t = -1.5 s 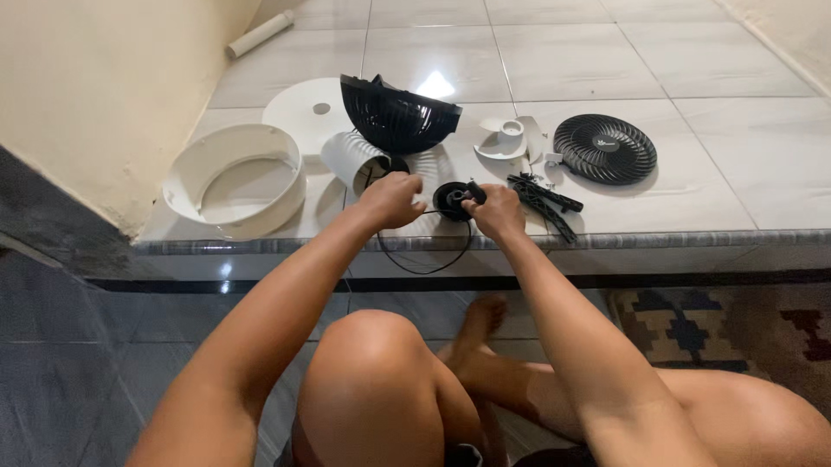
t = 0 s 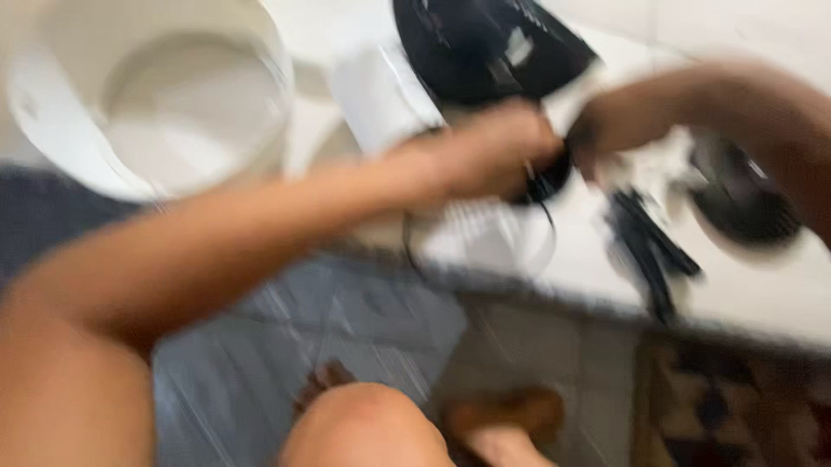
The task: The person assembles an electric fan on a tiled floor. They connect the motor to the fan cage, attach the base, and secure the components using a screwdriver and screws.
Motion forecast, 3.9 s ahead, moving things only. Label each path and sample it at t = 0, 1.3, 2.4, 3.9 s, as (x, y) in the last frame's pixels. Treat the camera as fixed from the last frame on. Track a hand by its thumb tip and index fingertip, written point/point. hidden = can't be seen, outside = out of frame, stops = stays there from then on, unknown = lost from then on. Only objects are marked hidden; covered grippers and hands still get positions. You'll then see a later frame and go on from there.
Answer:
black fan cage with motor: (487, 49) (508, 27) outside outside
black-handled screwdriver: (579, 137) (591, 179) (578, 135) hidden
left hand: (534, 159)/(547, 160) (481, 24)/outside outside (635, 41)/outside
right hand: (574, 169)/(574, 174) (572, 199)/(575, 207) (581, 138)/(572, 140) outside

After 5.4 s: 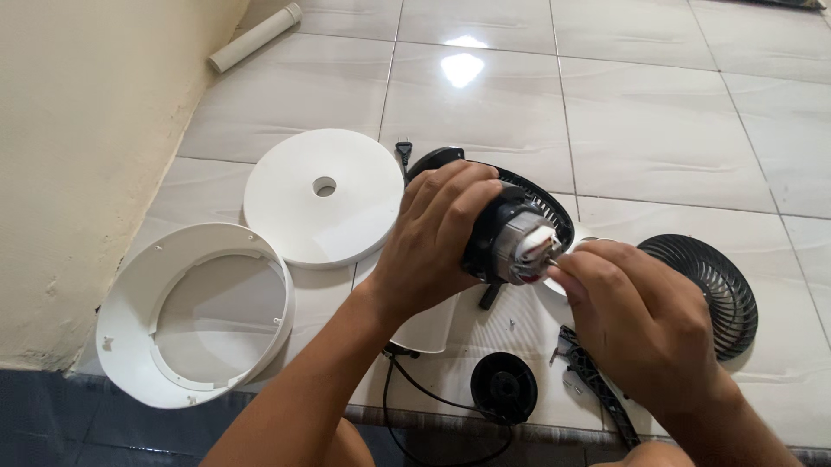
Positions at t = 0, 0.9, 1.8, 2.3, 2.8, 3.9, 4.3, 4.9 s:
black fan cage with motor: (504, 227) (499, 229) (507, 222) (521, 224) (518, 237) (438, 233) hidden hidden
black plastic support arm: (602, 393) (602, 393) (602, 393) (577, 361) (607, 341) (588, 369) (548, 343) (607, 317)
left hand: (519, 253)/(495, 191) (508, 251)/(493, 195) (523, 259)/(495, 177) (524, 254)/(527, 164) (524, 273)/(508, 171) (433, 273)/(399, 198) unknown
right hand: (548, 273)/(572, 267) (531, 302)/(541, 248) (597, 348)/(604, 344) (578, 397)/(596, 384) (598, 350)/(589, 335) (577, 398)/(571, 368) (542, 373)/(542, 341) outside

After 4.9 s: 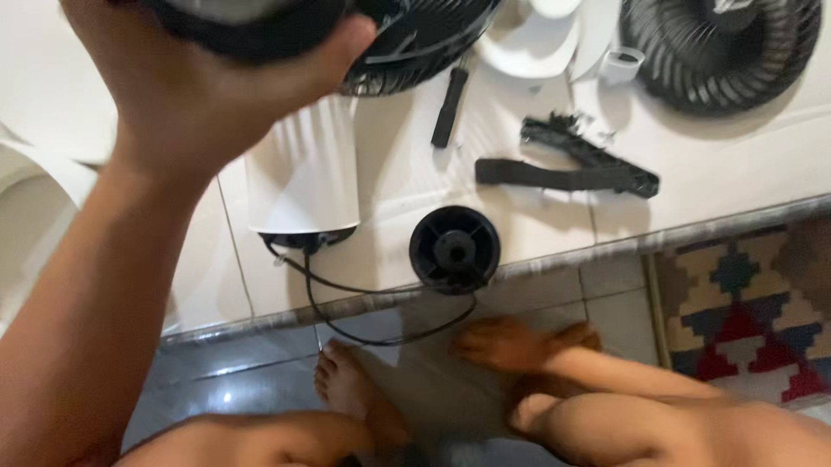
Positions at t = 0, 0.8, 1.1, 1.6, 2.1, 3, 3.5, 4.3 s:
black plastic support arm: (558, 176) (558, 176) (558, 176) (558, 176) (558, 176) (558, 176) (558, 176) (592, 148)
small metal spring: hidden hidden hidden hidden (605, 175) (619, 130) (612, 122) hidden
right hand: (505, 376)/(503, 348) (548, 147)/(552, 116) (543, 196)/(538, 169) (554, 312)/(539, 291) (643, 175)/(645, 137) (638, 125)/(625, 107) (632, 127)/(633, 100) (591, 157)/(607, 88)

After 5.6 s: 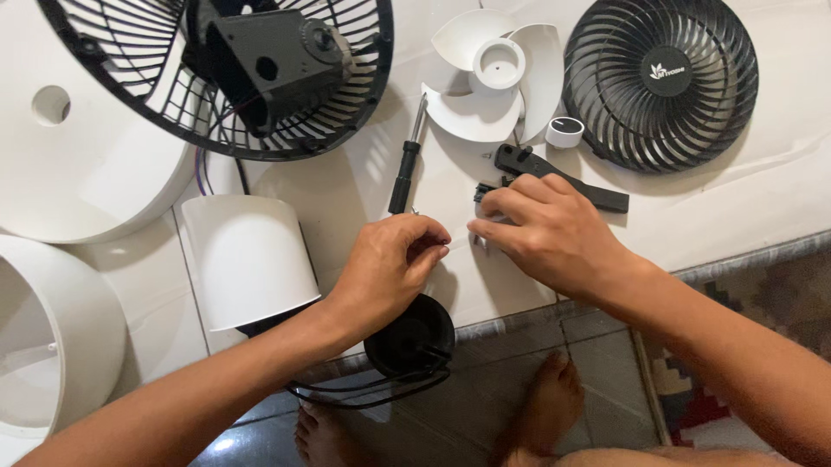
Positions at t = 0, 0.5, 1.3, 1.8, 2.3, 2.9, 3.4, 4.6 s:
small metal spring: hidden (464, 255) (447, 239) (455, 246) (478, 246) (481, 247) (483, 256) (449, 239)
left hand: (445, 247)/(444, 238) (459, 262)/(463, 250) (446, 248)/(448, 241) (453, 254)/(456, 247) (475, 257)/(479, 243) (480, 259)/(476, 242) (479, 263)/(471, 245) (449, 248)/(449, 236)
right hand: (501, 237)/(480, 225) (482, 247)/(474, 231) (509, 253)/(501, 237) (514, 242)/(509, 232) (531, 241)/(524, 218) (525, 254)/(521, 236) (519, 265)/(511, 247) (607, 164)/(612, 161)

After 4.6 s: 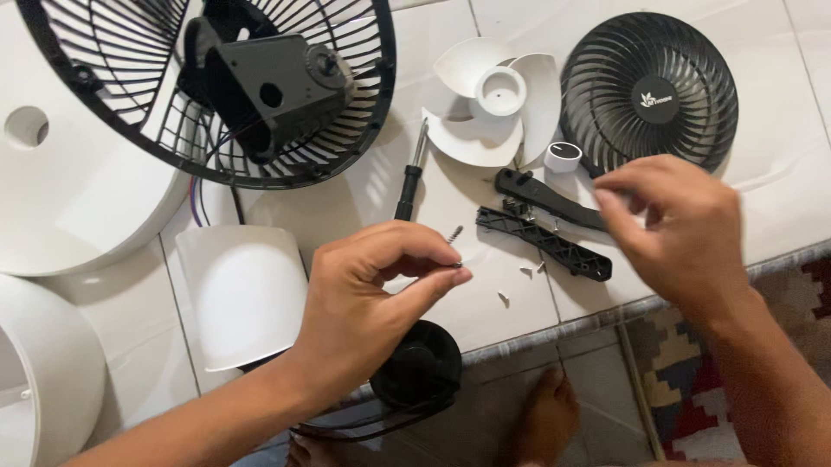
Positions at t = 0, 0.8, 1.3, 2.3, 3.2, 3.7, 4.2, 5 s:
black plastic support arm: (556, 201) (560, 212) (511, 279) (475, 369) (467, 369) (465, 380) (462, 381) (442, 289)
small metal spring: (458, 266) (472, 267) (492, 288) (497, 330) (499, 354) (500, 357) (498, 351) (452, 257)
left hand: (459, 276)/(458, 263) (472, 280)/(470, 263) (488, 304)/(496, 287) (488, 341)/(497, 328) (487, 365)/(493, 351) (488, 366)/(494, 350) (485, 361)/(492, 346) (447, 271)/(455, 260)
right hand: (600, 188)/(603, 185) (573, 220)/(562, 195) (529, 254)/(514, 231) (520, 255)/(521, 237) (506, 261)/(497, 247) (503, 271)/(489, 247) (530, 245)/(520, 228) (533, 243)/(545, 211)

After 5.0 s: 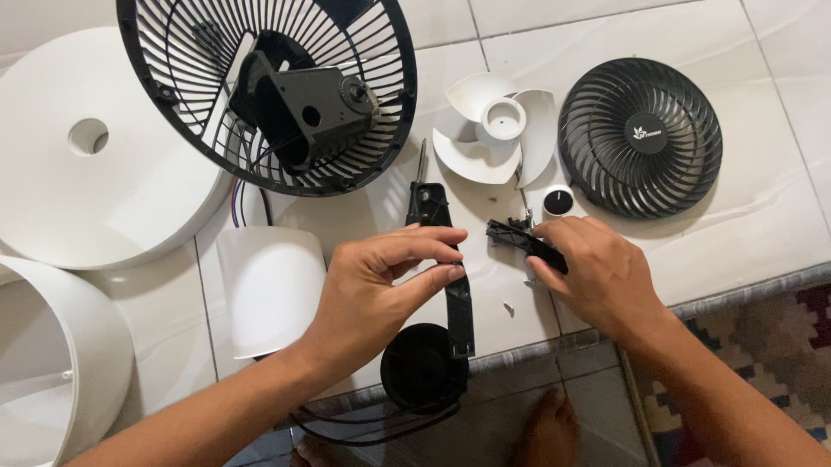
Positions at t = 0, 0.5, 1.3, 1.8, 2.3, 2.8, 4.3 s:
black plastic support arm: (451, 272) (447, 274) (456, 283) (436, 268) (431, 278) (434, 265) (432, 220)
black plastic support arm: (535, 246) (498, 264) (466, 267) (466, 267) (466, 267) (445, 272) (439, 294)
small metal spring: (458, 262) (452, 260) hidden hidden hidden (473, 268) (478, 213)
left hand: (454, 273)/(461, 265) (448, 269)/(455, 259) (466, 284)/(473, 268) (441, 258)/(448, 256) (438, 259)/(447, 252) (459, 274)/(455, 269) (460, 271)/(463, 279)
right hand: (531, 264)/(541, 236) (512, 291)/(486, 279) (475, 285)/(466, 267) (493, 258)/(490, 258) (469, 242)/(467, 240) (481, 257)/(473, 256) (492, 202)/(491, 196)

